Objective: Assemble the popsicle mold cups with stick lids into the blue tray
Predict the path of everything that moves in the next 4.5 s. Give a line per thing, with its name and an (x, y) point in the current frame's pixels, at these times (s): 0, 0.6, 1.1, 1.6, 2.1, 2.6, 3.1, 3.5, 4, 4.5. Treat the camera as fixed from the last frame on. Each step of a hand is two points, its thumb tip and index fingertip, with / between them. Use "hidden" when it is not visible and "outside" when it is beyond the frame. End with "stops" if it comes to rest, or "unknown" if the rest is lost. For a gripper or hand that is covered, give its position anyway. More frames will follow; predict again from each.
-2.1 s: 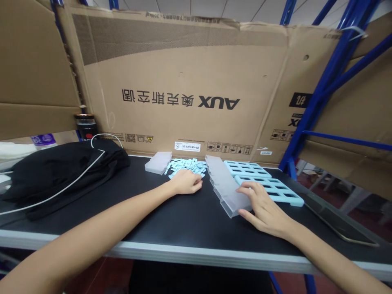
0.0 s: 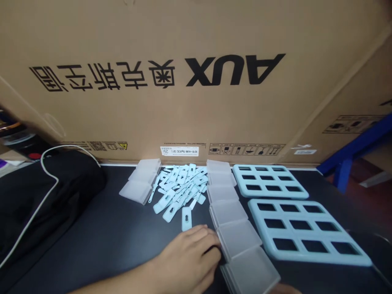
stack of translucent mold cups: (251, 273) (254, 279) (250, 287) (250, 282) (229, 273) (195, 247) (174, 206) (176, 212) (172, 201) (167, 224)
stack of translucent mold cups: (219, 171) (219, 171) (219, 171) (219, 171) (219, 171) (219, 171) (219, 171) (218, 172) (209, 176) (208, 175)
small stack of translucent mold cups: (140, 181) (140, 181) (140, 181) (140, 181) (140, 181) (144, 181) (142, 179) (141, 180) (141, 177) (149, 176)
left hand: (215, 266)/(217, 261) (218, 271)/(225, 270) outside (222, 293)/(220, 290) (175, 209)/(173, 187) (138, 235)/(137, 189) (159, 244)/(153, 194) (173, 241)/(168, 191) (165, 225)/(163, 186) (140, 185)/(143, 171)

